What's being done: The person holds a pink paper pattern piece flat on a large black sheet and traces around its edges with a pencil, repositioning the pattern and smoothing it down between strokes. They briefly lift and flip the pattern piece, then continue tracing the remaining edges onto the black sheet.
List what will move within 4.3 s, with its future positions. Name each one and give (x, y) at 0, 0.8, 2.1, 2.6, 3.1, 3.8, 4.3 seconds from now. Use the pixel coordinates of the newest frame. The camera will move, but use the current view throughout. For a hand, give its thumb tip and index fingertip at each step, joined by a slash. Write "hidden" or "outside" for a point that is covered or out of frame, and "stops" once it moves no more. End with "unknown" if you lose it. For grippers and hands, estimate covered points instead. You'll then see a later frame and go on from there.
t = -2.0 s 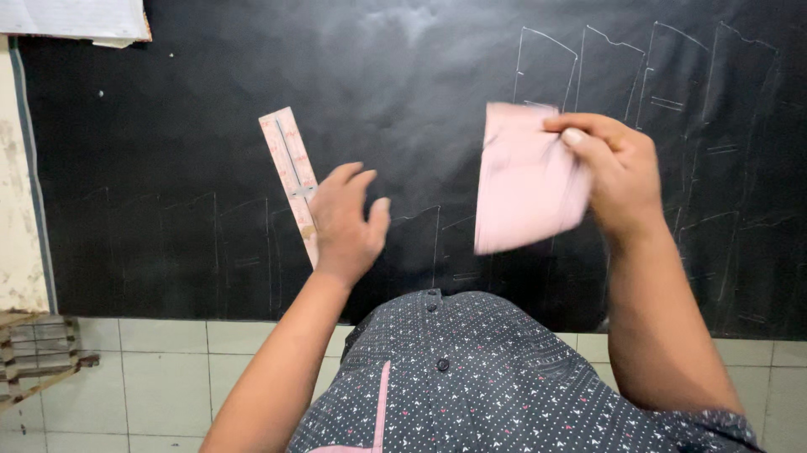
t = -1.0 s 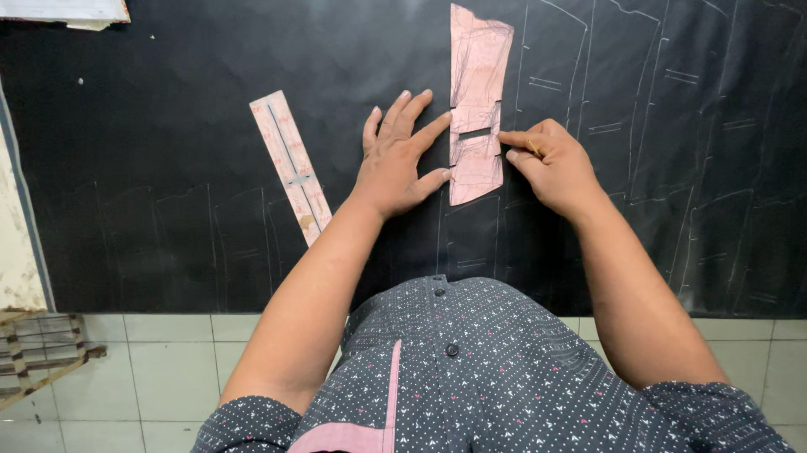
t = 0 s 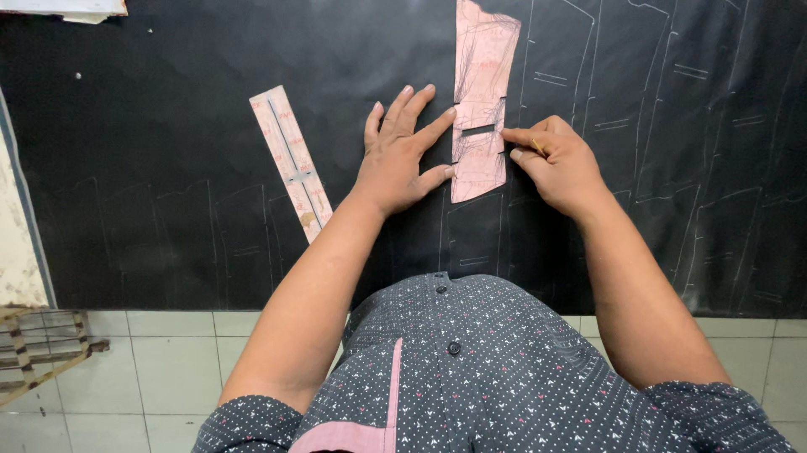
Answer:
pink paper pattern piece with notches and a short slot: (482, 101) (481, 99) (483, 101) (484, 101) (486, 97) (494, 95) (496, 91)
thin yellow-brown pencil: (538, 147) (537, 148) (539, 150) (539, 152) (528, 131) (466, 166) (472, 140)
left hand: (451, 175)/(453, 112) (451, 173)/(453, 111) (453, 175)/(455, 111) (454, 192)/(463, 132) (465, 180)/(475, 146) (521, 229)/(530, 215) (509, 209)/(510, 185)
right hand: (516, 155)/(507, 134) (516, 158)/(506, 133) (508, 167)/(507, 132) (509, 167)/(507, 134) (517, 142)/(511, 125) (456, 179)/(460, 173) (473, 148)/(478, 140)

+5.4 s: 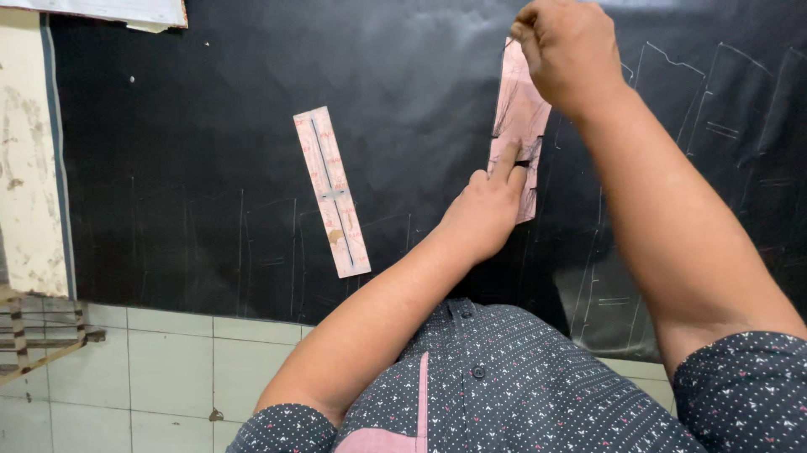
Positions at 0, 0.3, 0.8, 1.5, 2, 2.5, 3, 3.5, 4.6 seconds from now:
thin yellow-brown pencil: (513, 37) (523, 32) (583, 63) (562, 136) (549, 190) (554, 200) (550, 227) (495, 240) (520, 164)
left hand: (505, 204)/(517, 172) (502, 208)/(515, 166) (498, 205)/(513, 166) (489, 204)/(510, 167) (485, 206)/(503, 165) (485, 209)/(497, 174) (484, 203)/(497, 178) (485, 204)/(495, 163) (486, 205)/(496, 157)
right hand: (517, 29)/(522, 31) (531, 23)/(534, 26) (595, 60)/(596, 59) (562, 136)/(566, 134) (551, 193)/(554, 188) (559, 210)/(562, 205) (552, 230)/(557, 226) (500, 246)/(503, 237) (527, 167)/(529, 164)

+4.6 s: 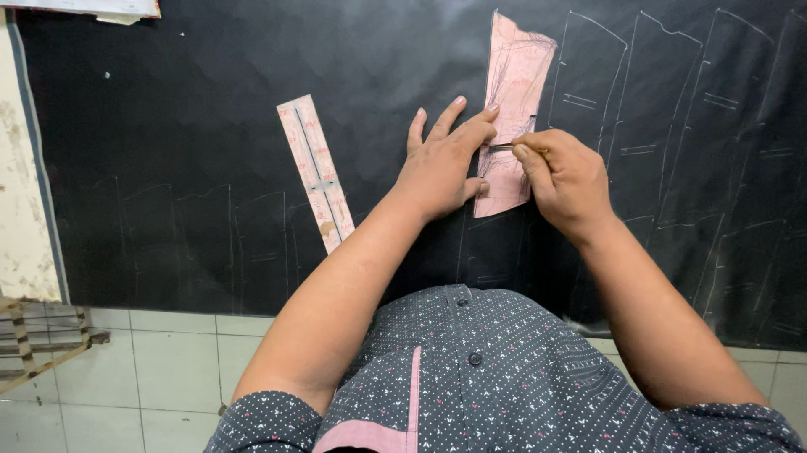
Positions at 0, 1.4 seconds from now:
pink paper pattern piece with notches and a short slot: (512, 113) (462, 102)
left hand: (482, 190)/(490, 140) (417, 181)/(416, 114)
right hand: (522, 149)/(524, 146) (470, 148)/(479, 136)

